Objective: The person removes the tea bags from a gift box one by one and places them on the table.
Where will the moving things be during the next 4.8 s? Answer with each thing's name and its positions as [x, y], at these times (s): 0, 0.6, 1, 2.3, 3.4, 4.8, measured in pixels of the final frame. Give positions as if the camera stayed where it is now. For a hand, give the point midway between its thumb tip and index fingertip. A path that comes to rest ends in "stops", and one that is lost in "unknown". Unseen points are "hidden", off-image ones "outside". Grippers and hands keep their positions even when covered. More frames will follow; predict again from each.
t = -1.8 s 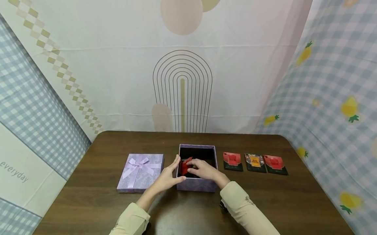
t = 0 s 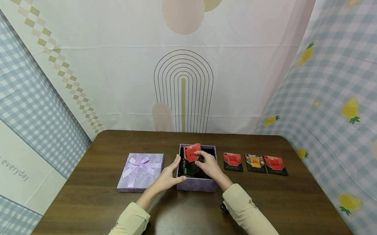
red tea bag: [193, 155] [196, 151] [203, 150] [234, 172] [236, 183] [238, 182]
right hand: [196, 158] [199, 154] [205, 154] [237, 173] [240, 188] [198, 156]

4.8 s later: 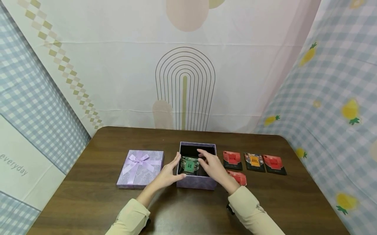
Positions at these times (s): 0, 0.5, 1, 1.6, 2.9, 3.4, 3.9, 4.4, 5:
green tea bag: [190, 166] [190, 166] [189, 166] [188, 165] [188, 158] [189, 156] [190, 155] [195, 153] [205, 154]
right hand: [199, 154] [193, 158] [196, 164] [193, 162] [188, 162] [192, 159] [195, 157] [200, 156] [211, 157]

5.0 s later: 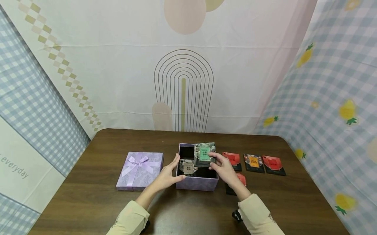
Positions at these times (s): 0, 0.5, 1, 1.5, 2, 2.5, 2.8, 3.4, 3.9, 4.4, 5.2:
green tea bag: [204, 155] [221, 157] [237, 162] [252, 170] [261, 180] [259, 183] stops
right hand: [210, 158] [227, 161] [243, 166] [258, 174] [266, 184] [265, 188] [265, 189] [250, 165] [217, 154] [198, 161] [193, 170]

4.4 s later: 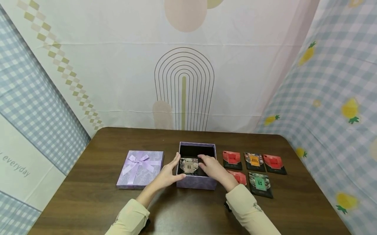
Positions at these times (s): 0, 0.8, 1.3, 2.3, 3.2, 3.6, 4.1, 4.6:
beige tea bag: [189, 166] [189, 167] [189, 166] [187, 164] [188, 159] [190, 157] [195, 155] [201, 156]
right hand: [199, 160] [194, 169] unknown

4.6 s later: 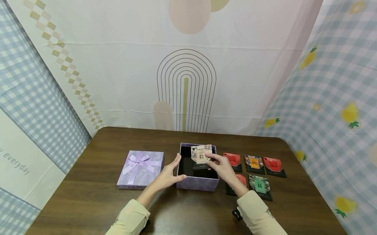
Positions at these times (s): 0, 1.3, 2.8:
beige tea bag: [201, 157] [236, 160] [287, 191]
right hand: [207, 158] [242, 162] [292, 191]

